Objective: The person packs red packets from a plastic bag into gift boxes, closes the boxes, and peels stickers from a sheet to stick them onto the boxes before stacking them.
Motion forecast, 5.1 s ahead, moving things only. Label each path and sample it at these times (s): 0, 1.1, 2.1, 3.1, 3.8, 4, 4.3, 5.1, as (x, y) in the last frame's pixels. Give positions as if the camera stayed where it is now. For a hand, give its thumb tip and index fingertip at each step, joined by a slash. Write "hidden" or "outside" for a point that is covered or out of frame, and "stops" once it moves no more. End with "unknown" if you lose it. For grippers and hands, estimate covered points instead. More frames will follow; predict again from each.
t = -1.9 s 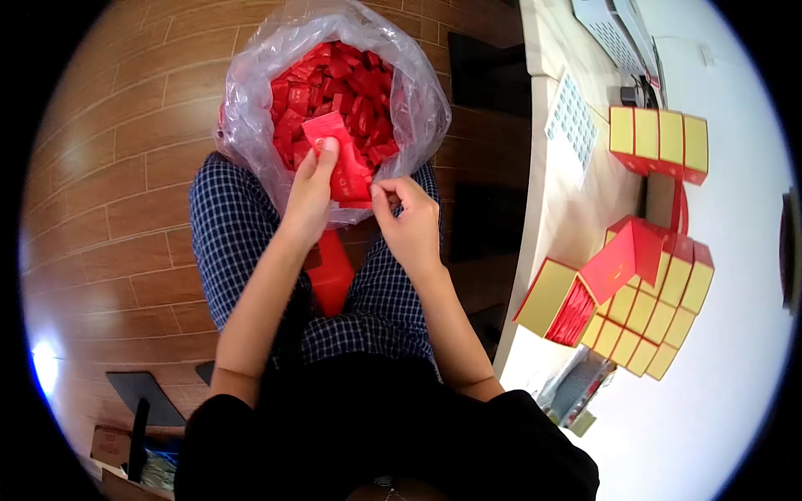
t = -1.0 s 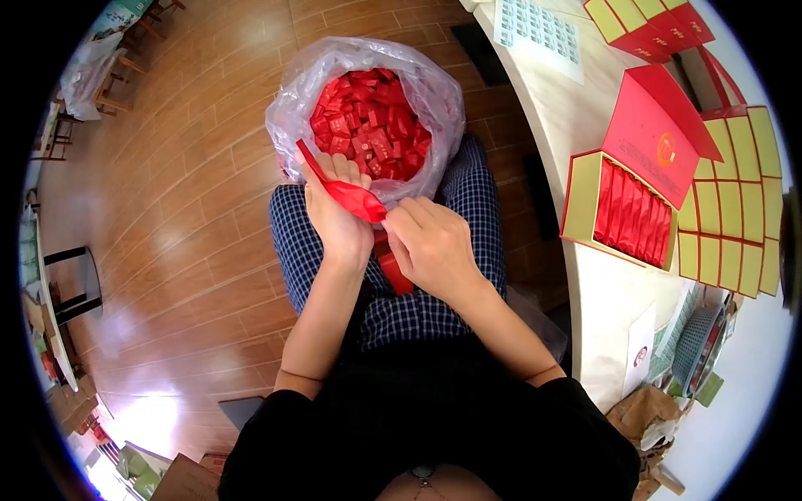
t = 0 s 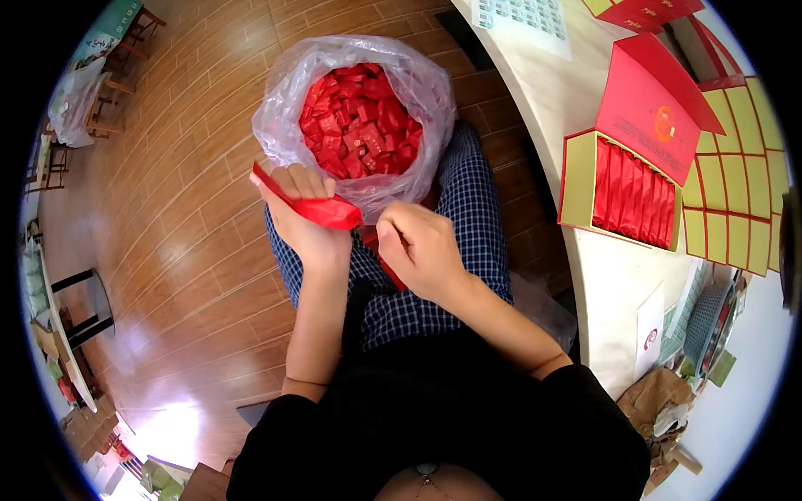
red foil packets: (318, 209) (337, 220) (365, 172) (303, 133) (392, 142) (500, 157) (707, 268) (708, 214)
red and gold gift box: (634, 169) (634, 169) (634, 169) (634, 169) (634, 169) (634, 169) (652, 178) (640, 169)
left hand: (250, 178)/(291, 200) (253, 203)/(307, 212) (385, 192)/(356, 148) (292, 117)/(304, 123) (370, 130)/(381, 103) (465, 222)/(471, 117) (651, 264)/(672, 179) (676, 214)/(677, 209)
right hand: (376, 232)/(387, 232) (367, 221)/(384, 235) (359, 151)/(365, 152) (347, 124)/(356, 128) (395, 146)/(406, 129) (471, 172)/(513, 128) (696, 249)/(732, 245) (699, 207)/(724, 194)

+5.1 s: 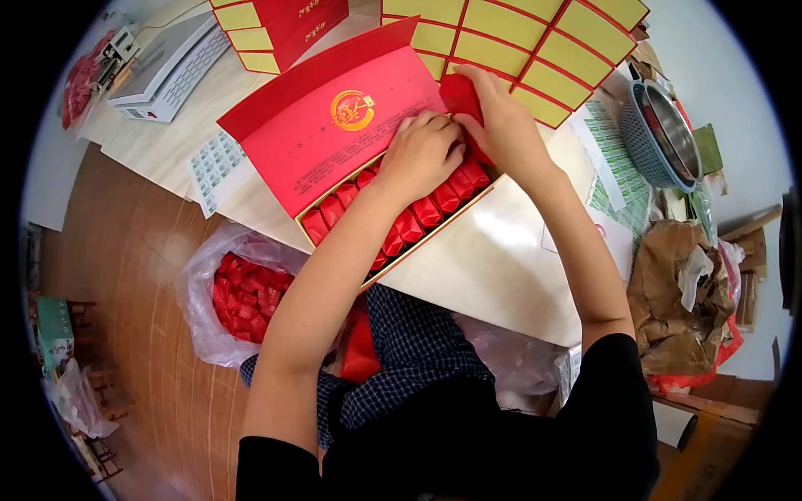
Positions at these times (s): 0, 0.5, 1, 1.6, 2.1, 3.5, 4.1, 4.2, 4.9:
red foil packets: (466, 113) (479, 134) (481, 149) (467, 161) (471, 161) (483, 156) stops
left hand: (457, 148)/(456, 140) (456, 149)/(451, 144) (448, 142)/(441, 140) (432, 124)/(436, 115) (457, 181)/(450, 133) (457, 153)/(455, 137) stops
right hand: (462, 114)/(462, 68) (457, 103)/(462, 94) (448, 113)/(452, 112) (434, 112)/(446, 82) (469, 129)/(454, 133) (583, 206)/(583, 201) (583, 204)/(588, 202) (581, 203)/(588, 202) (567, 203)/(580, 200)

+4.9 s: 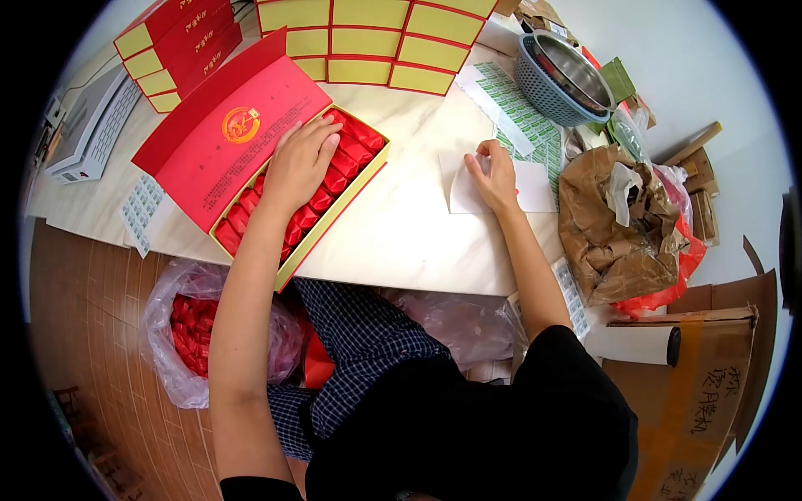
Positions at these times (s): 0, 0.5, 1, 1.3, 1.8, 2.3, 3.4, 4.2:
translucent paper sheet with red logo: (503, 183) (499, 181) (489, 185) (489, 183) (488, 184) (489, 182) (279, 195) (283, 190)
right hand: (464, 158)/(479, 153) (467, 162)/(472, 152) (499, 214)/(493, 193) (500, 213)/(497, 197) (469, 214)/(469, 196) (474, 201)/(467, 191) (288, 263)/(257, 248) (333, 160)/(316, 132)

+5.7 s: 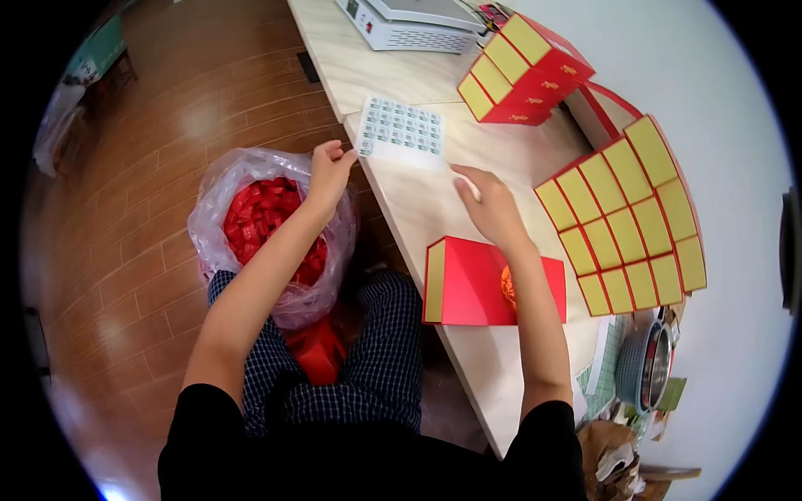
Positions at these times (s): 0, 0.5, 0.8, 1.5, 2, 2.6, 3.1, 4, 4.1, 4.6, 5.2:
white sheet of QR stickers: (401, 133) (407, 131) (426, 148) (426, 150) (422, 154) stops
white QR sticker: hidden hidden hidden hidden (386, 154) (478, 244) (464, 248) (461, 247) stops
left hand: (358, 151)/(342, 144) (379, 153)/(379, 145) (397, 155)/(398, 150) (396, 146)/(401, 149) (389, 134)/(396, 146) (424, 192)/(425, 178) (438, 248)/(445, 238) (451, 251)/(452, 241) (452, 252)/(452, 241) (450, 254)/(452, 242) (473, 241)/(469, 243)
right hand: (460, 185)/(458, 171) (413, 154)/(410, 140) (408, 148)/(406, 136) (408, 148)/(411, 143) (403, 157)/(401, 149) (491, 240)/(494, 227) (475, 251)/(484, 225) (468, 255)/(480, 224) (468, 256)/(480, 225) (463, 252)/(474, 224) (490, 255)/(497, 231)

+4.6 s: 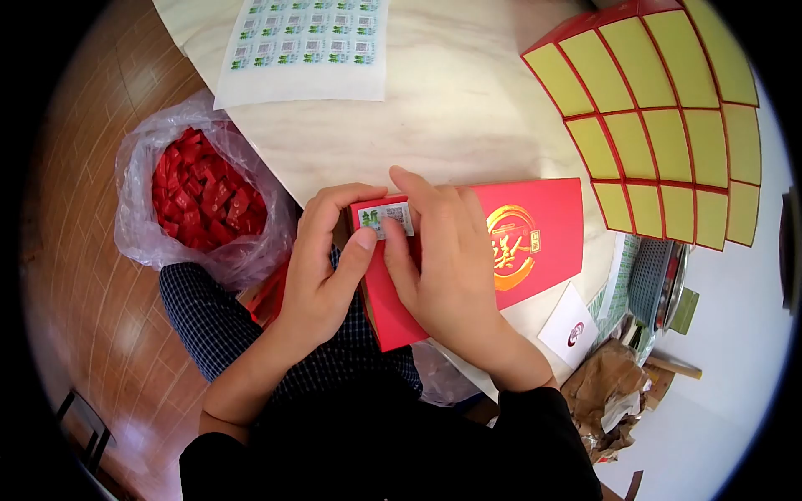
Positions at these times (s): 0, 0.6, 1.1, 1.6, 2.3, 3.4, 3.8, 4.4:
red and gold gift box: (469, 254) (479, 263) (467, 274) (597, 383) (517, 315) (541, 296) (540, 299) (534, 300)
white QR sticker: (386, 220) (383, 214) (370, 249) hidden hidden hidden hidden hidden
left hand: (368, 233)/(375, 199) (409, 200)/(407, 194) (318, 237)/(355, 216) (272, 437)/(232, 330) (416, 330)/(429, 282) (424, 338)/(422, 271) (424, 340)/(422, 272) (422, 331)/(425, 271)
right hand: (394, 224)/(402, 172) (448, 222)/(455, 178) (383, 344)/(387, 337) (555, 497)/(668, 439) (635, 255)/(642, 257) (628, 236)/(631, 240) (632, 239)/(638, 240) (649, 253)/(649, 252)

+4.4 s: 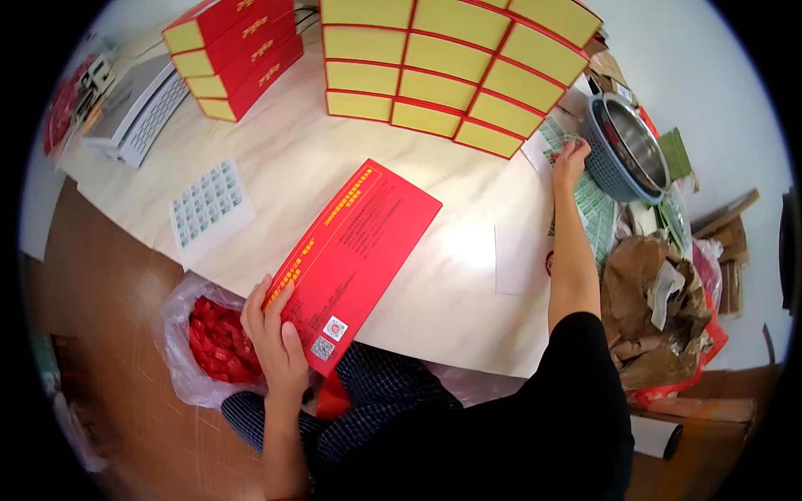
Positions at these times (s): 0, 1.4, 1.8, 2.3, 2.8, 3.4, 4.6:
red and gold gift box: (352, 261) hidden (333, 254) (333, 254) (333, 253) (336, 251) (338, 246)
green QR sticker: (574, 140) (355, 280) (355, 280) (355, 281) (350, 282) (353, 276) (353, 283)
right hand: (571, 140)/(575, 140) (348, 290)/(360, 278) (350, 288)/(358, 277) (351, 289)/(359, 277) (349, 277)/(361, 273) (353, 274)/(366, 272) (354, 284)/(367, 278)

